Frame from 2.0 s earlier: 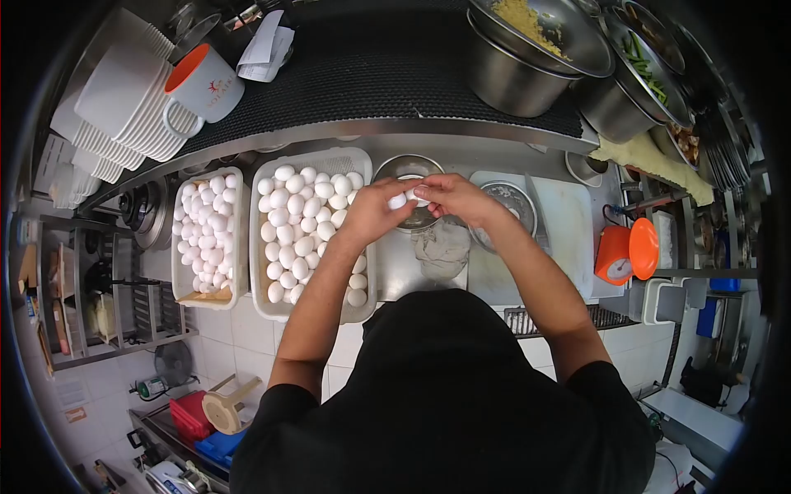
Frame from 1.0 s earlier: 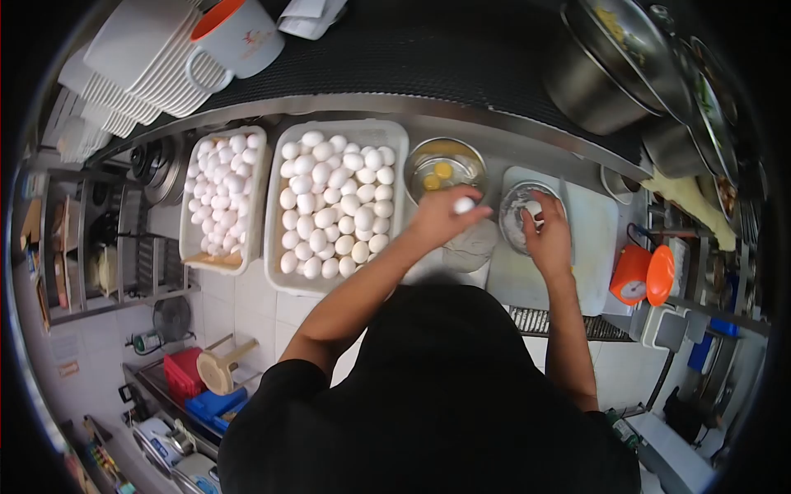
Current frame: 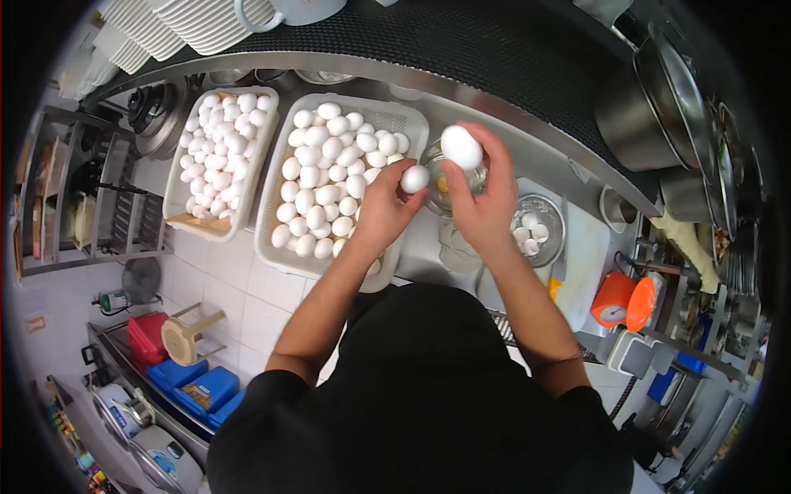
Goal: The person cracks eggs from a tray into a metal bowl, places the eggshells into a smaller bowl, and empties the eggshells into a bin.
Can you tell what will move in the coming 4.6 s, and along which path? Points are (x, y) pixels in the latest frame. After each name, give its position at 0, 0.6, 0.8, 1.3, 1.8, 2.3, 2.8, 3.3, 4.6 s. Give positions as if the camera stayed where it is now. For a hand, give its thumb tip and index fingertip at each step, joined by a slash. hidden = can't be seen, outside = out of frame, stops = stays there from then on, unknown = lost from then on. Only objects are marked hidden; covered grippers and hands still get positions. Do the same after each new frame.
white egg: (415, 179) (447, 180) (451, 178) (487, 192) (437, 191) (336, 203) (441, 170) (461, 181) (325, 201)
white egg: (461, 146) (468, 175) (470, 176) (512, 189) hidden hidden hidden hidden hidden
white egg: hidden hidden hidden hidden hidden (363, 138) (464, 168) (480, 178) hidden
left hand: (424, 194)/(413, 165) (457, 188)/(471, 159) (458, 185)/(479, 165) (490, 198)/(509, 178) (462, 198)/(455, 188) (344, 207)/(339, 196) (446, 184)/(446, 155) (470, 188)/(486, 161) (336, 204)/(328, 190)
right hand: (444, 164)/(466, 129) (466, 174)/(462, 164) (470, 175)/(463, 169) (509, 193)/(510, 177) (471, 185)/(476, 169) (362, 151)/(361, 134) (453, 180)/(469, 151) (476, 182)/(475, 172) (383, 149)/(384, 146)

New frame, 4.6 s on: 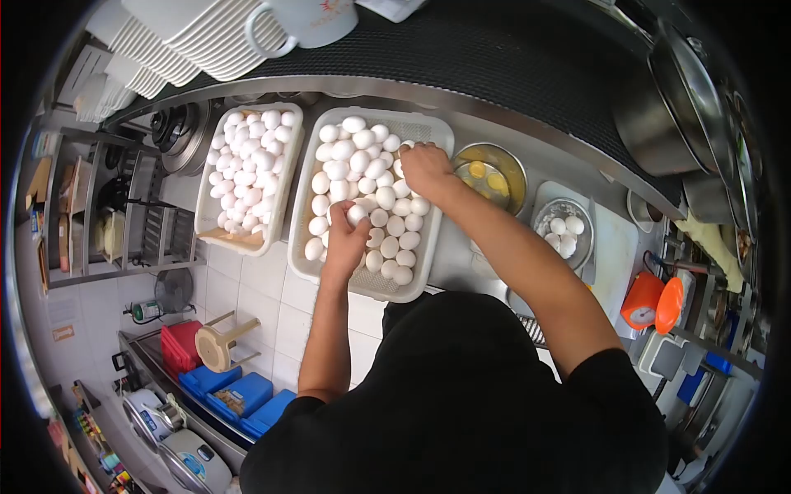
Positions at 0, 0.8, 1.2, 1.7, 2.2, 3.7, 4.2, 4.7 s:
white egg: (356, 215) (446, 186) (471, 187) (473, 188) (474, 185) (350, 213) (420, 193) (467, 184)
white egg: (407, 149) (459, 184) (494, 187) (496, 190) (495, 187) hidden hidden hidden
white egg: hidden hidden hidden hidden hidden hidden (450, 153) (501, 175)
left hand: (366, 218)/(357, 204) (456, 197)/(452, 173) (492, 198)/(493, 179) (492, 199)/(492, 185) (491, 195)/(487, 181) (355, 216)/(350, 205) (437, 201)/(420, 181) (478, 197)/(470, 171)
right hand: (409, 161)/(410, 158) (459, 195)/(464, 163) (506, 184)/(493, 176) (497, 198)/(494, 181) (494, 195)/(492, 180) (415, 211)/(415, 204) (440, 174)/(454, 141) (498, 186)/(506, 167)

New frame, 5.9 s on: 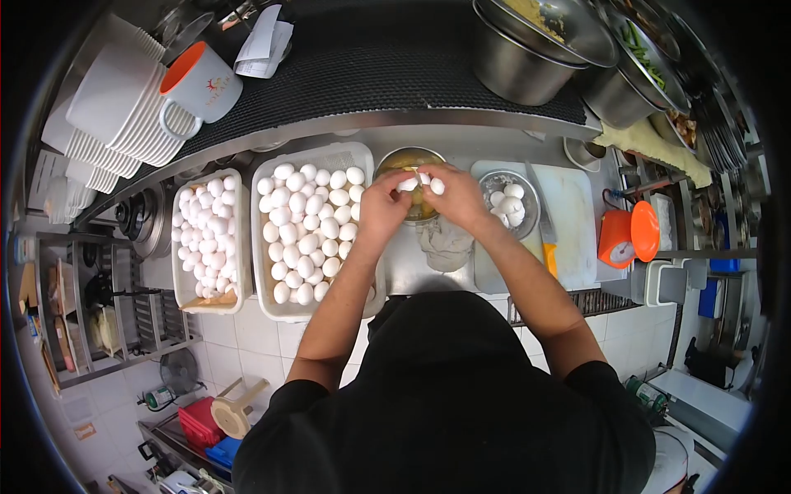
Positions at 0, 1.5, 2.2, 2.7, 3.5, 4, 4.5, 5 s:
white egg: (436, 185) (463, 200) (430, 171) (438, 189) (527, 198) (530, 214) (464, 207) (412, 183)
white egg: hidden (285, 199) (403, 188) (412, 188) (515, 187) hidden hidden hidden
white egg: hidden hidden hidden hidden hidden hidden (321, 201) (404, 194)
left hand: (404, 196)/(410, 176) (302, 211)/(291, 192) (408, 201)/(402, 175) (410, 201)/(413, 174) (499, 209)/(508, 181) (308, 196)/(301, 180) (327, 211)/(316, 192) (419, 199)/(411, 172)
right hand: (425, 187)/(422, 169) (458, 207)/(460, 187) (421, 186)/(427, 159) (417, 193)/(416, 183) (519, 199)/(520, 175) (519, 210)/(527, 200) (459, 217)/(460, 195) (409, 196)/(411, 165)

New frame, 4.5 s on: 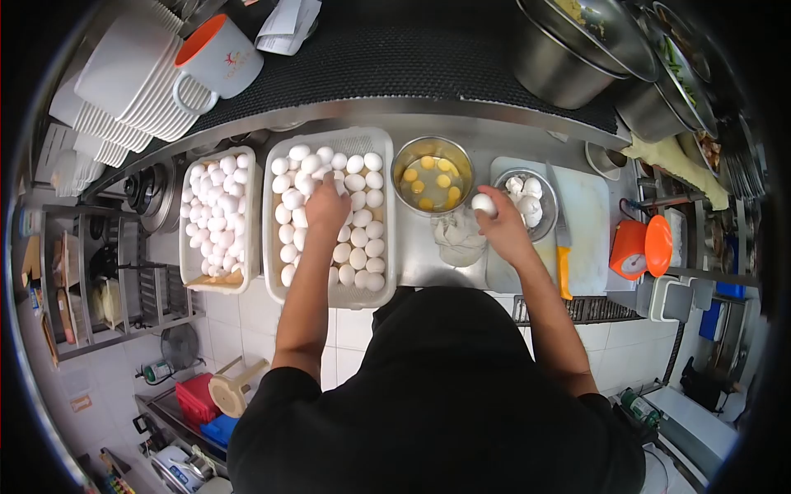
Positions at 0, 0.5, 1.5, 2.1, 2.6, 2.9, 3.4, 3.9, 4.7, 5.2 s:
white egg: (483, 204) (434, 174) (455, 178) (539, 201) (534, 205) (490, 186) (439, 169) stops
white egg: (336, 185) (423, 185) (431, 172) (522, 188) hidden hidden hidden hidden hidden hidden
white egg: hidden hidden hidden hidden hidden (328, 163) (427, 179) (425, 180) (417, 187) (417, 185)
left hand: (342, 196)/(332, 176) (438, 192)/(432, 163) (424, 187)/(423, 167) (510, 207)/(517, 179) (320, 174)/(308, 155) (340, 169)/(322, 154) (441, 187)/(431, 163) (438, 190)/(426, 166) (436, 186)/(431, 168) (435, 184)/(429, 165)
right hand: (477, 213)/(480, 191) (429, 188)/(434, 157) (439, 180)/(438, 162) (527, 199)/(532, 171) (528, 210)/(533, 193) (486, 194)/(488, 170) (434, 180)/(441, 150) (433, 184)/(440, 156) (439, 184)/(435, 168) (440, 184)/(435, 163)

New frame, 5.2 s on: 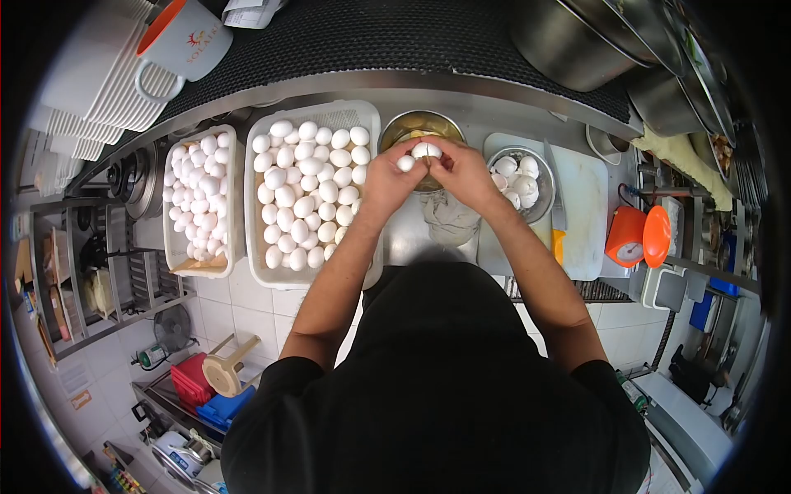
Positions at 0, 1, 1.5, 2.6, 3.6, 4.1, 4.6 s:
white egg: (426, 151) (537, 202) hidden hidden hidden hidden hidden
white egg: (405, 163) (519, 202) (351, 192) (393, 160) (419, 156) (423, 155) (521, 188)
white egg: hidden hidden hidden (403, 154) (442, 161) (469, 163) (553, 200)
left hand: (425, 162)/(419, 141) (522, 216)/(527, 188) (363, 187)/(358, 184) (407, 169)/(395, 144) (419, 168)/(417, 146) (421, 167)/(426, 147) (511, 193)/(514, 172)
right hand: (430, 162)/(425, 139) (538, 217)/(537, 189) (417, 191)/(410, 173) (401, 167)/(399, 135) (425, 163)/(426, 144) (462, 162)/(458, 139) (542, 196)/(549, 173)

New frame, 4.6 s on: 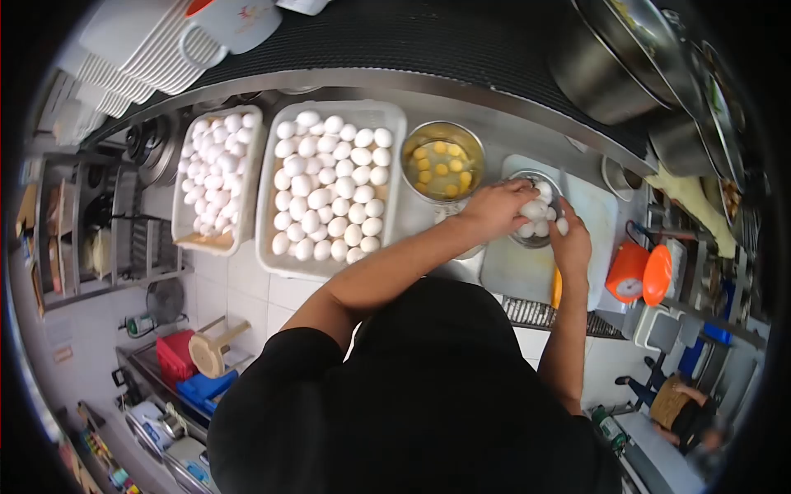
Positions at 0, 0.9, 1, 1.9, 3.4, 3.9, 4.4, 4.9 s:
white egg: (562, 226) (466, 169) (466, 149) (468, 174) (552, 224) (484, 201) (442, 155) (467, 171)
white egg: hidden (317, 157) (355, 149) (444, 166) hidden hidden hidden hidden
white egg: hidden hidden hidden hidden hidden (292, 127) (427, 165) (441, 164)
left hand: (524, 214)/(530, 194) (327, 164)/(308, 149) (365, 161)/(349, 141) (443, 181)/(442, 157) (375, 138)/(368, 116) (300, 132)/(289, 116) (442, 176)/(432, 153) (445, 179)/(442, 155)
right hand: (553, 222)/(562, 200) (458, 180)/(463, 149) (456, 164)/(467, 125) (448, 175)/(452, 159) (541, 216)/(551, 202) (480, 206)/(486, 182) (440, 167)/(451, 136) (449, 169)/(450, 156)

